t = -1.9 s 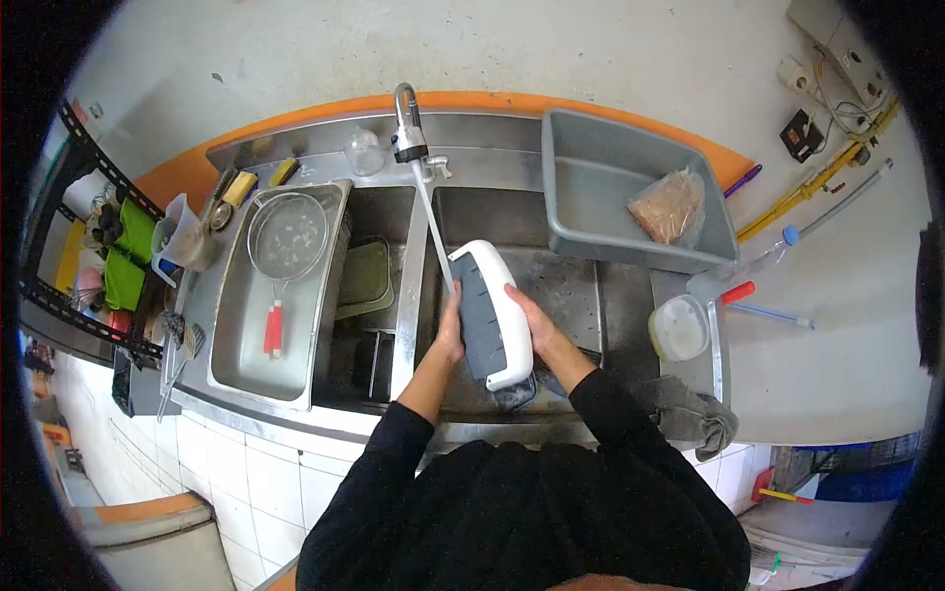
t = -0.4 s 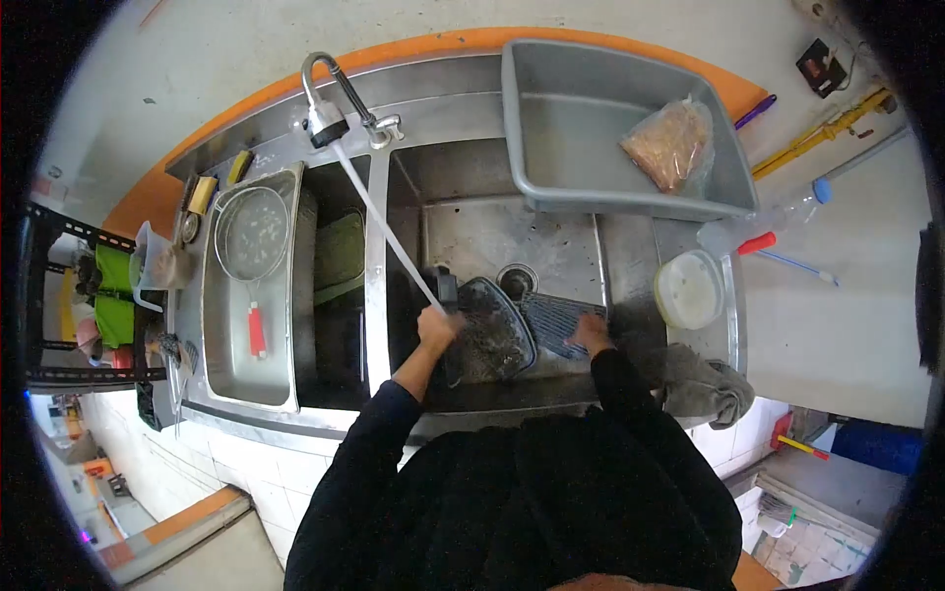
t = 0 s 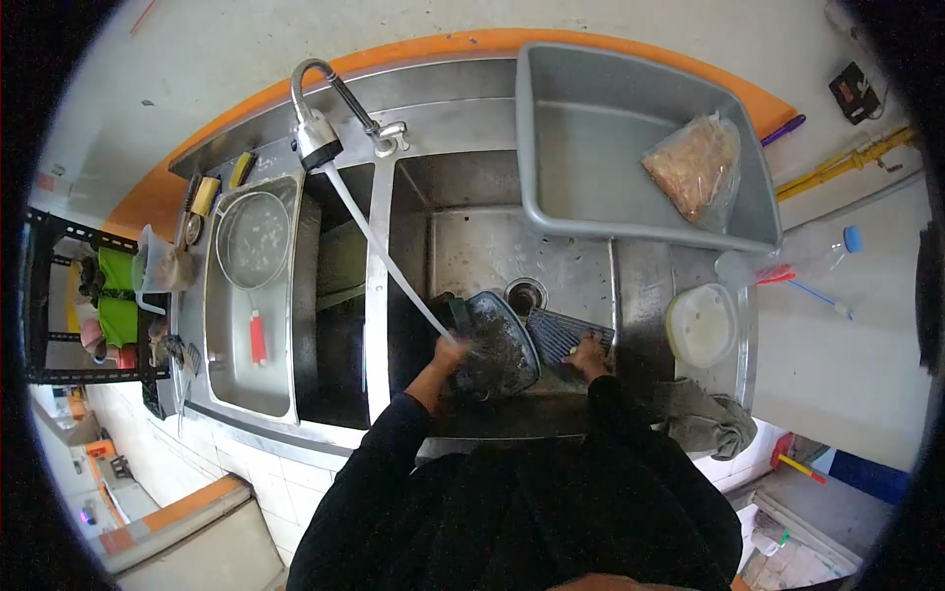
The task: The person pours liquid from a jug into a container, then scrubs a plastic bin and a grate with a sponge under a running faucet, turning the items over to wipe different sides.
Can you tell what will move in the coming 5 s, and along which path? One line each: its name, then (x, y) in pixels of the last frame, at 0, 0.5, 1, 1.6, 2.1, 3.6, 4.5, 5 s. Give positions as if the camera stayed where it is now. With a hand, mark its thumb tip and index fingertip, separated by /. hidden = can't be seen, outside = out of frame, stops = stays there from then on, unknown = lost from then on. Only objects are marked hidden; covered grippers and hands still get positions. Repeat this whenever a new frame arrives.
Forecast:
white and gray plastic bin: (492, 346) (498, 369) stops
gray slotted grate: (564, 337) (521, 295) (459, 287) (453, 291) (419, 301) (441, 303) (437, 309) (453, 343)
yellow sponge: hidden (561, 312) (455, 256) (455, 313) hidden hidden (475, 317) (450, 277)
left hand: (469, 337)/(460, 335) (479, 298)/(488, 300) (433, 286)/(468, 272) (433, 271)/(435, 264) (385, 294)/(427, 272) (409, 294)/(449, 276) (397, 297)/(455, 279) (419, 319)/(477, 323)
right hand: (562, 357)/(590, 328) (535, 302)/(542, 294) (455, 274)/(446, 246) (459, 292)/(452, 276) (432, 303)/(428, 276) (449, 332)/(445, 327) (478, 331)/(474, 324) (458, 278)/(448, 273)

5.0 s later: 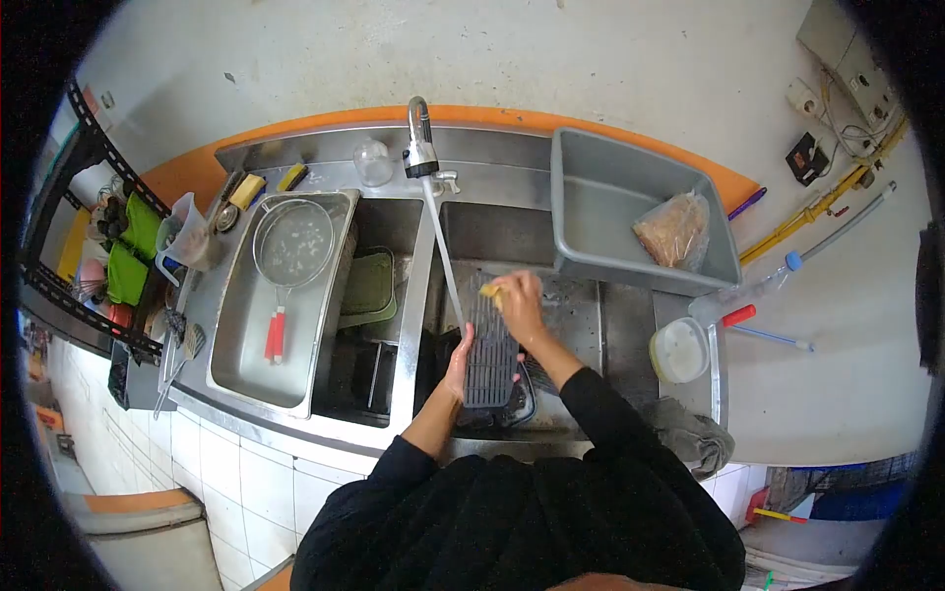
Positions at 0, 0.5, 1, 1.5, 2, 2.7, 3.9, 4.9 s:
gray slotted grate: (490, 343) (490, 354) (484, 339) (465, 323) (468, 351) (476, 372) hidden hidden
gray slotted grate: (543, 378) (543, 378) (543, 378) (543, 378) (576, 360) (576, 331) (533, 332) (515, 330)
yellow sponge: (492, 291) (484, 278) (513, 290) (552, 346) (564, 358) (579, 373) (487, 306) (528, 306)
left hand: (465, 319)/(510, 329) (463, 322)/(510, 331) (458, 314)/(504, 322) (453, 309)/(466, 308) (465, 339)/(455, 334) (500, 366)/(479, 362) (478, 318)/(489, 314) (487, 313)/(483, 307)
right hand: (497, 292)/(491, 287) (487, 286)/(485, 278) (513, 301)/(511, 294) (556, 324)/(553, 323) (569, 396)/(588, 361) (552, 355)/(560, 350) (488, 294)/(495, 269) (530, 284)/(516, 288)

